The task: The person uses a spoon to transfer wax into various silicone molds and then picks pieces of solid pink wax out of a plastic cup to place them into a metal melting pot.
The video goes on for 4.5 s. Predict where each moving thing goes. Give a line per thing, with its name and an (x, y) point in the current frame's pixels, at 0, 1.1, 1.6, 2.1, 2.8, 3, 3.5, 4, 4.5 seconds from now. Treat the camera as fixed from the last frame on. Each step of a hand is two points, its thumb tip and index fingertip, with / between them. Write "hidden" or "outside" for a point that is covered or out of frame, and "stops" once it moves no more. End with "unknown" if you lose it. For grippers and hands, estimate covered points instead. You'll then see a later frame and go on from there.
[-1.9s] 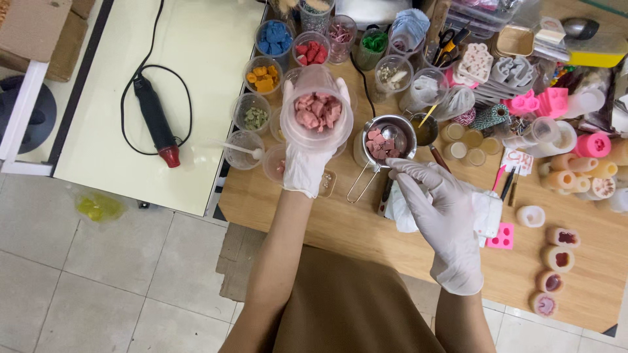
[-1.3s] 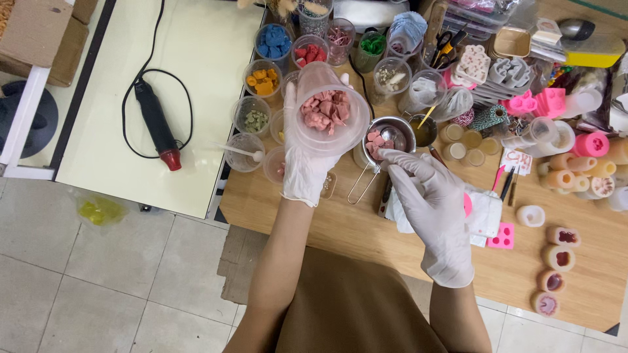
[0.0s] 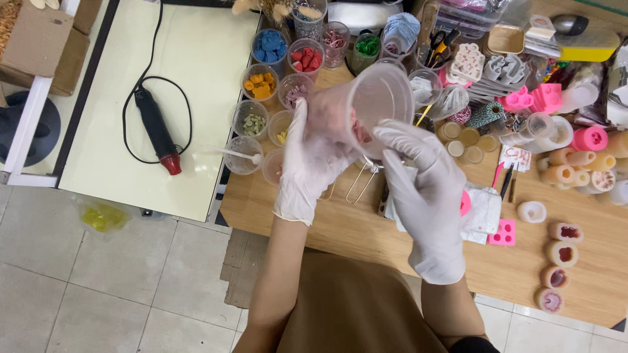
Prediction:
clear plastic cup of pink wax pieces: (359, 113) (395, 131) (397, 126) (407, 123) (346, 144) (341, 150) (343, 149) (367, 153) (354, 157)
left hand: (298, 106)/(343, 101) (336, 123)/(379, 153) (348, 127)/(377, 138) (350, 129)/(396, 148) (301, 116)/(356, 118) (303, 118)/(351, 118) (303, 123)/(338, 109) (319, 126)/(353, 125) (328, 134)/(353, 134)
right hand: (384, 153)/(385, 134) (399, 121)/(384, 114) (400, 106)/(393, 106) (424, 100)/(407, 91) (379, 153)/(378, 134) (382, 157)/(385, 142) (379, 165)/(379, 147) (389, 165)/(390, 149) (362, 174)/(385, 139)

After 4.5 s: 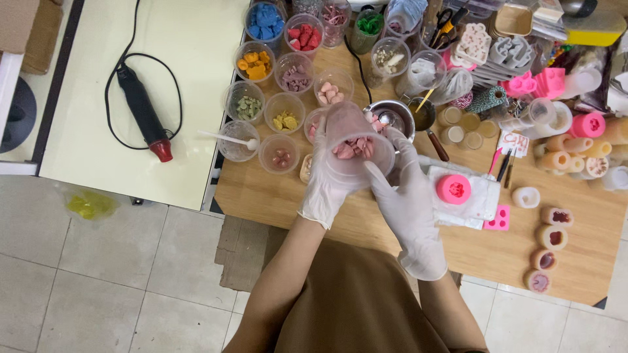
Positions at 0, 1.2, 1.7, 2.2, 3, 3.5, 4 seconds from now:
clear plastic cup of pink wax pieces: (353, 143) (353, 101) (344, 99) (308, 115) (252, 149) (256, 160) (257, 153)
left hand: (326, 119)/(352, 119) (309, 61)/(359, 62) (294, 60)/(349, 65) (265, 83)/(315, 89) (226, 115)/(259, 117) (229, 121)/(262, 125) (236, 117)/(267, 121)
right hand: (364, 164)/(388, 126) (441, 110)/(430, 117) (334, 131)/(335, 98) (304, 134)/(317, 135) (416, 152)/(424, 147) (417, 113)/(423, 103) (409, 114)/(415, 112)

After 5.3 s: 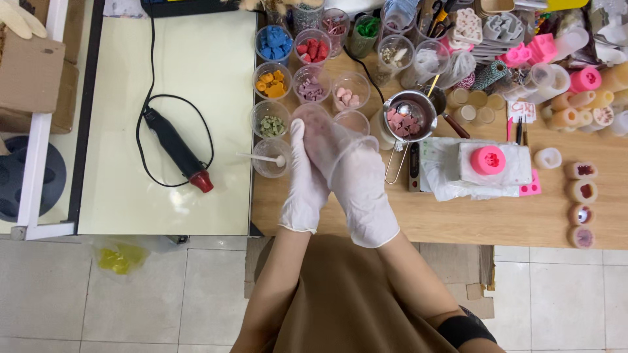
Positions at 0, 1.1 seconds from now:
clear plastic cup of pink wax pieces: (332, 143) (338, 155)
left hand: (293, 124)/(326, 119) (310, 131)/(344, 130)
right hand: (312, 142)/(318, 119) (379, 154)/(381, 143)

